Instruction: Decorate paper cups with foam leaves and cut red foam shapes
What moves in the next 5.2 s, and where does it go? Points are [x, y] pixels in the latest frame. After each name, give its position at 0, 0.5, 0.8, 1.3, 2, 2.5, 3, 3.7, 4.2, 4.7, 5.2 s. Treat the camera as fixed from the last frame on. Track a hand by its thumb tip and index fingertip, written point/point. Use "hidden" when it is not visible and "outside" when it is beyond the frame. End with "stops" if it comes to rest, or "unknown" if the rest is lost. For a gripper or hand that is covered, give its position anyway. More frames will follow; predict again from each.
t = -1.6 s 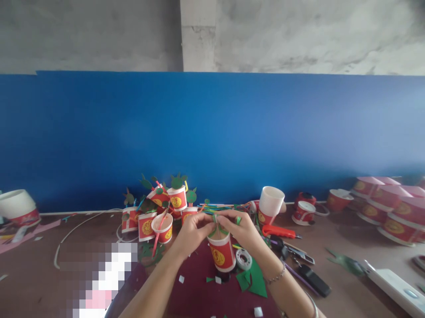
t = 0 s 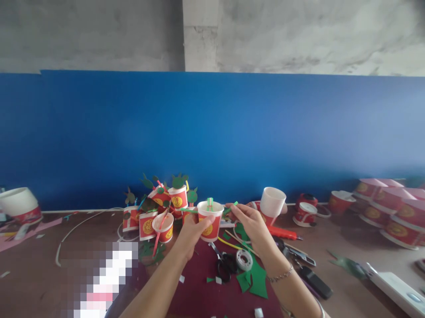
red paper cup with green straws: [211, 221] [214, 225] [217, 230] [222, 233] [212, 221] [215, 222] [219, 229] [216, 227] [216, 229] [209, 235] [194, 252]
left hand: [216, 215]/[216, 205] [221, 225]/[220, 211] [225, 231]/[223, 214] [232, 238]/[228, 218] [218, 218]/[217, 206] [222, 225]/[216, 208] [228, 236]/[222, 216] [226, 232]/[220, 214] [228, 228]/[222, 214] [204, 220]/[201, 228] [206, 218]/[207, 225]
right hand: [231, 204]/[226, 210] [228, 208]/[220, 208] [222, 213]/[220, 213] [224, 212]/[226, 221] [219, 218]/[217, 207] [228, 207]/[228, 198] [227, 211]/[225, 212] [221, 215]/[220, 208] [224, 213]/[221, 209] [217, 220]/[214, 227] [213, 222]/[208, 221]

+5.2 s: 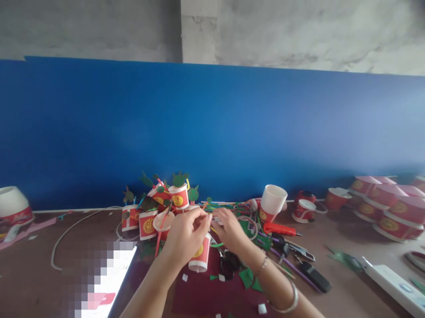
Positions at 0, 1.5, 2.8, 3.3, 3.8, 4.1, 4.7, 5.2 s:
white tape roll: hidden [239, 245] [233, 249] [235, 238] [229, 255] [233, 247] [232, 239] [231, 246]
long green foam strip: hidden [258, 222] [226, 262] [224, 265] [232, 280] [235, 275] [250, 293] [255, 306]
left hand: [211, 217]/[211, 225] [234, 244]/[242, 249] [224, 249]/[218, 259] [218, 266]/[213, 251] [211, 273]/[223, 265] [215, 279]/[227, 271] [244, 314]/[255, 301] [240, 306]/[258, 305]
right hand: [215, 220]/[210, 219] [263, 223]/[262, 226] [228, 257]/[225, 248] [235, 238]/[236, 232] [232, 266]/[222, 246] [232, 252]/[229, 237] [231, 241]/[235, 229] [231, 250]/[230, 235]

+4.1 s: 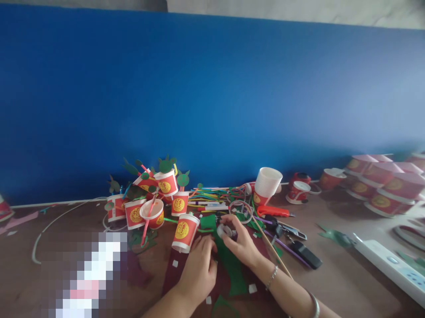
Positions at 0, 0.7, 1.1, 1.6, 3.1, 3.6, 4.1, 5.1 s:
white tape roll: [225, 231] [225, 224] [224, 230] [224, 241] [225, 242] [225, 242] [225, 242] [220, 205]
long green foam strip: [227, 258] [242, 275] [243, 287] stops
left hand: [207, 263]/[219, 255] [235, 295]/[246, 282] [230, 289]/[249, 286] [212, 252]/[218, 238] [211, 253]/[217, 236] [212, 253]/[221, 235] [212, 253]/[219, 236] [210, 254]/[217, 233]
right hand: [225, 236]/[222, 222] [224, 226]/[228, 214] [223, 235]/[223, 220] [227, 250]/[216, 227] [237, 225]/[229, 220] [236, 225]/[229, 220] [229, 230]/[225, 223] [220, 206]/[217, 196]

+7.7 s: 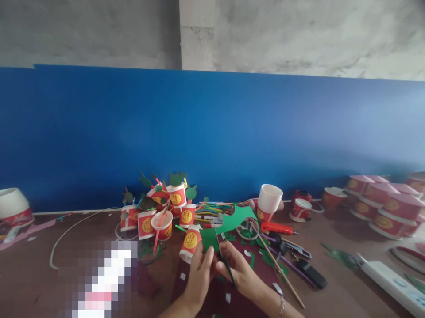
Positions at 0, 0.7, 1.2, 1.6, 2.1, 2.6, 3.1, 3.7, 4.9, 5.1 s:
long green foam strip: [229, 223] [233, 224] [243, 230] stops
black-handled scissors: [222, 255] [224, 255] [232, 236] [227, 241] [227, 246] [225, 243] stops
small green foam piece: hidden hidden [217, 243] [208, 239] [211, 228] [212, 227] [213, 227] [214, 228] [211, 225] [211, 225]
left hand: [213, 248]/[213, 244] [217, 247]/[216, 253] [217, 250]/[214, 254] [212, 241]/[211, 246] [216, 231]/[216, 235] [215, 231]/[217, 232] [217, 232]/[218, 239] [218, 233]/[215, 248] [214, 230]/[216, 236] [213, 229]/[215, 236]
right hand: [219, 267]/[218, 258] [216, 259]/[223, 258] [222, 239]/[227, 232] [218, 246]/[222, 240] [217, 249]/[219, 250] [216, 249]/[217, 248] [216, 250]/[218, 249] [217, 249]/[222, 251] [216, 249]/[216, 250] [215, 250]/[216, 251]

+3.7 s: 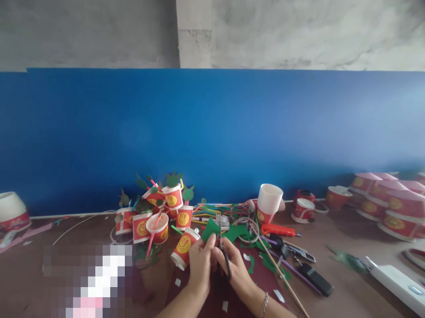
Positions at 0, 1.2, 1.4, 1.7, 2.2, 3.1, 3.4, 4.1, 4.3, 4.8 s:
left hand: [215, 236]/[212, 252] [210, 232]/[213, 239] [209, 232]/[211, 239] [205, 230]/[207, 238] [212, 233]/[209, 240] [208, 232]/[207, 241] [211, 234]/[211, 239] unknown

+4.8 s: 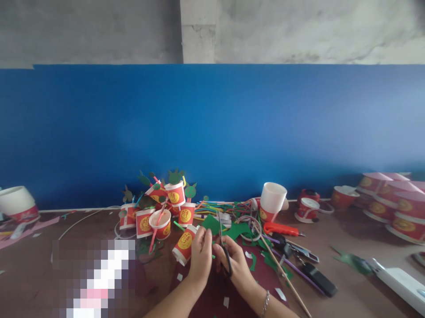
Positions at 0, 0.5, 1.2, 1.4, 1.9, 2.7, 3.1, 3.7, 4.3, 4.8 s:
left hand: [212, 229]/[209, 241] [207, 228]/[206, 241] [214, 231]/[215, 236] [214, 231]/[214, 235] [210, 229]/[207, 239] [213, 229]/[211, 235] [216, 233]/[216, 238] [214, 230]/[212, 238] [205, 227]/[205, 237] [214, 231]/[216, 232]

